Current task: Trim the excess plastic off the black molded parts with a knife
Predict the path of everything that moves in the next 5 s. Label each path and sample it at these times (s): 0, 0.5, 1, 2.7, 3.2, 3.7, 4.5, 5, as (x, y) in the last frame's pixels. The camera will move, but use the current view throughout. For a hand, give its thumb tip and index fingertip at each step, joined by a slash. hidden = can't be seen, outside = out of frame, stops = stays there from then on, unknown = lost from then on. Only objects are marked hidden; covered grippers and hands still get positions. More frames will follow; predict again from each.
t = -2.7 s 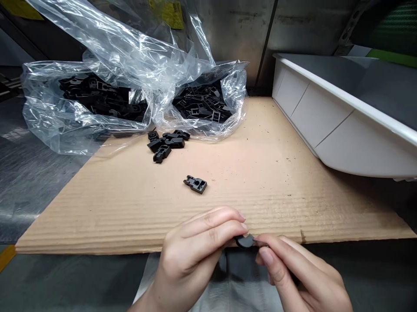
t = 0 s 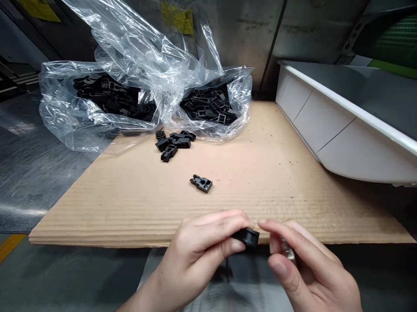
craft knife: (287, 250) (289, 261) (274, 247) hidden hidden hidden (284, 218) (263, 237)
black molded clip with hooked end: (246, 237) (244, 229) (245, 230) (210, 208) hidden hidden hidden hidden
black molded clip with hooked end: (201, 183) (201, 183) (201, 183) (201, 183) (201, 186) (248, 214) (251, 222) (252, 218)
left hand: (243, 244)/(266, 232) (241, 238)/(258, 225) (241, 237)/(259, 225) (203, 211)/(219, 182) (192, 171)/(201, 166) (244, 226)/(260, 218) (243, 223)/(264, 219) (245, 220)/(261, 213)
right hand: (267, 253)/(260, 226) (260, 258)/(254, 232) (274, 251)/(259, 250) unknown

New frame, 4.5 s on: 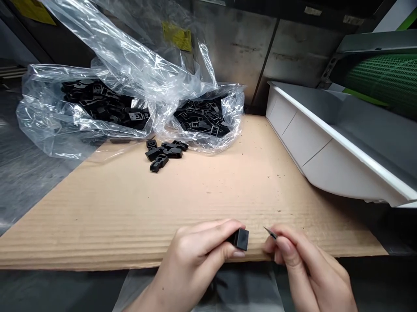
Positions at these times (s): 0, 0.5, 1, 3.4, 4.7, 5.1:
craft knife: (272, 234) (251, 254) (262, 249) hidden (260, 250) (260, 252)
black molded clip with hooked end: (240, 238) (240, 234) (238, 240) (240, 240) (244, 247) (244, 247)
left hand: (232, 240)/(251, 236) (233, 237)/(249, 229) (239, 240)/(245, 242) (234, 244)/(251, 232) (228, 245)/(249, 235) (228, 249)/(250, 238)
right hand: (277, 242)/(267, 235) (255, 256)/(251, 277) (266, 263)/(254, 250) unknown

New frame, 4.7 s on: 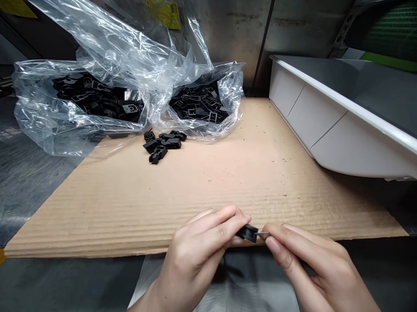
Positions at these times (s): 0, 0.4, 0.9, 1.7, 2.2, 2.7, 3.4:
craft knife: (264, 235) (264, 237) (263, 241) (283, 240) (278, 243) (273, 246) (277, 237)
black molded clip with hooked end: (248, 232) (248, 233) (250, 235) (248, 240) (240, 236) (237, 227) (234, 219)
left hand: (230, 232)/(252, 220) (231, 235)/(252, 224) (230, 235)/(251, 225) (229, 234)/(250, 232) (239, 242)/(249, 225) (235, 236)/(250, 223) (231, 227)/(246, 220)
right hand: (272, 247)/(273, 264) (274, 248)/(267, 256) (273, 250)/(274, 273) (282, 256)/(269, 236) unknown

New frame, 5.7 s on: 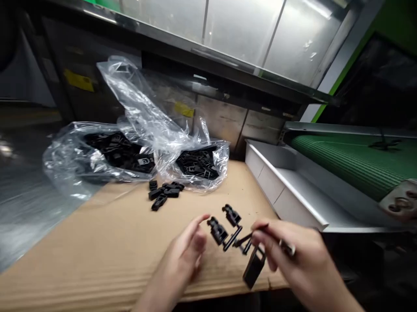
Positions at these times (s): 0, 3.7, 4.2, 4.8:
craft knife: (281, 244) hidden hidden (236, 232)
black plastic sprue runner: (240, 241) (248, 209) stops
flat black molded part with square hole: (253, 268) hidden hidden (223, 261)
black molded clip with hooked end: (217, 230) (167, 259) stops
black molded clip with hooked end: (231, 215) (182, 234) stops

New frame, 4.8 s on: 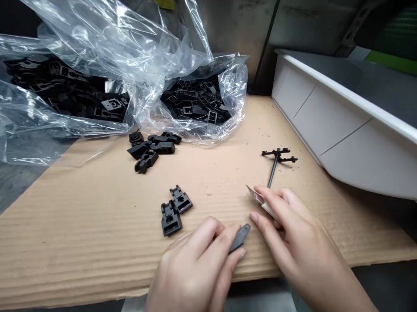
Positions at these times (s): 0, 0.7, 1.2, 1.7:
craft knife: (259, 198) (260, 247) (277, 257) (260, 248)
left hand: (230, 246)/(242, 231) (226, 229)/(231, 246) (226, 230)/(232, 246) (226, 231)/(232, 250)
right hand: (262, 214)/(254, 193) (281, 259)/(263, 241) (277, 256)/(259, 240) (284, 260)/(265, 239)

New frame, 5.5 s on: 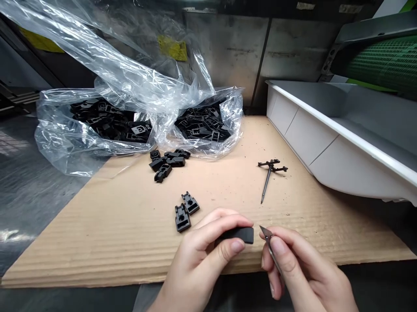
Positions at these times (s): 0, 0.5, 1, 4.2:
black molded clip with hooked end: (182, 218) (182, 218) (182, 218) (215, 244)
left hand: (240, 236)/(256, 231) (242, 239)/(259, 234) (239, 234)/(254, 229) (216, 247)/(224, 226)

